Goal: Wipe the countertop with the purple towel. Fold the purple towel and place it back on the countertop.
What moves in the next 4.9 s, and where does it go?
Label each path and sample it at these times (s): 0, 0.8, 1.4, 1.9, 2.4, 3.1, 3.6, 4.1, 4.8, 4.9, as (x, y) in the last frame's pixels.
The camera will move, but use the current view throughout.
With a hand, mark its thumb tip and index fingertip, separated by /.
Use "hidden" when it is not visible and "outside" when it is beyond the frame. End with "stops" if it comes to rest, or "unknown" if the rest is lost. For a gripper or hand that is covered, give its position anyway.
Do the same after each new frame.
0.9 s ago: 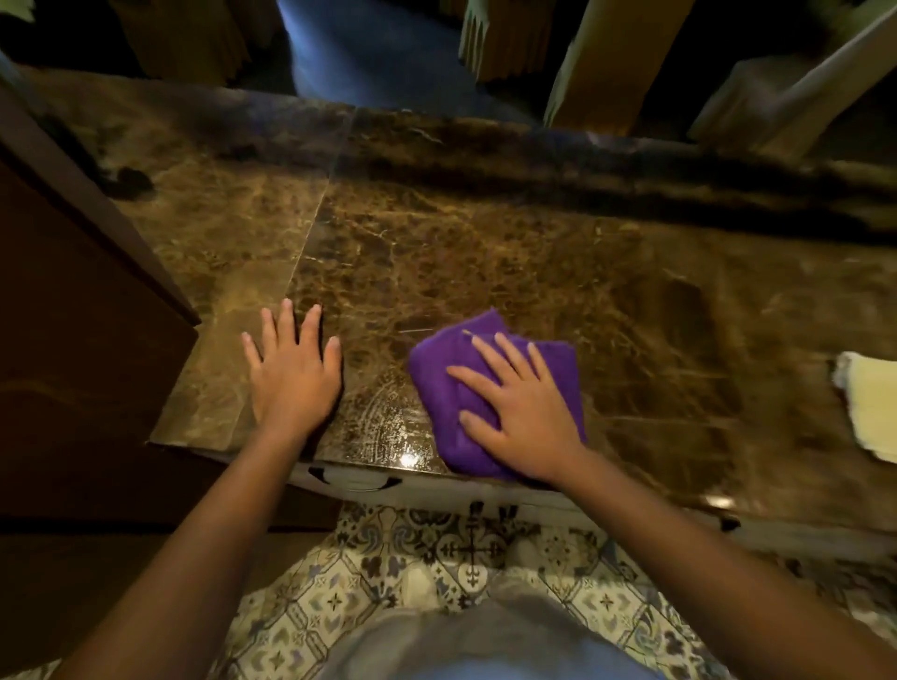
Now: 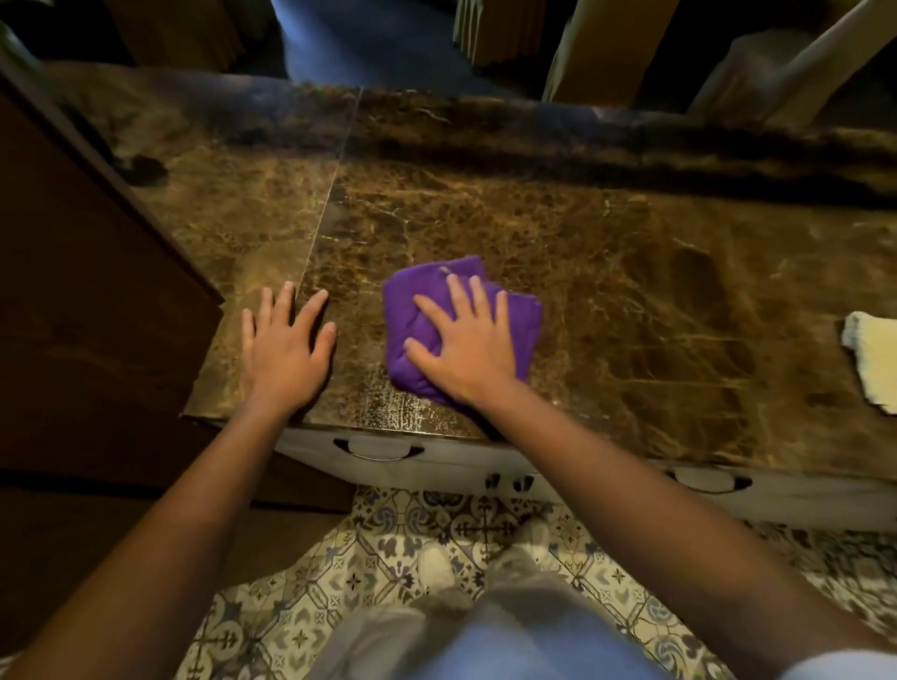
purple towel: (461, 331) (696, 389) (437, 337) (613, 252) (576, 297) (395, 395) (690, 355) (656, 460) outside outside
left hand: (327, 326)/(316, 296) (331, 338)/(322, 304) (330, 337)/(318, 304) (328, 335)/(317, 300) (303, 328)/(287, 288) (299, 331)/(283, 296) (348, 350)/(332, 316) (437, 351)/(417, 304) outside outside
right hand: (411, 346)/(421, 303) (644, 383)/(666, 348) (366, 363)/(409, 312) (553, 243)/(595, 228) (521, 290)/(556, 263) (364, 439)/(358, 407) (644, 358)/(651, 327) (653, 461)/(637, 431) outside outside

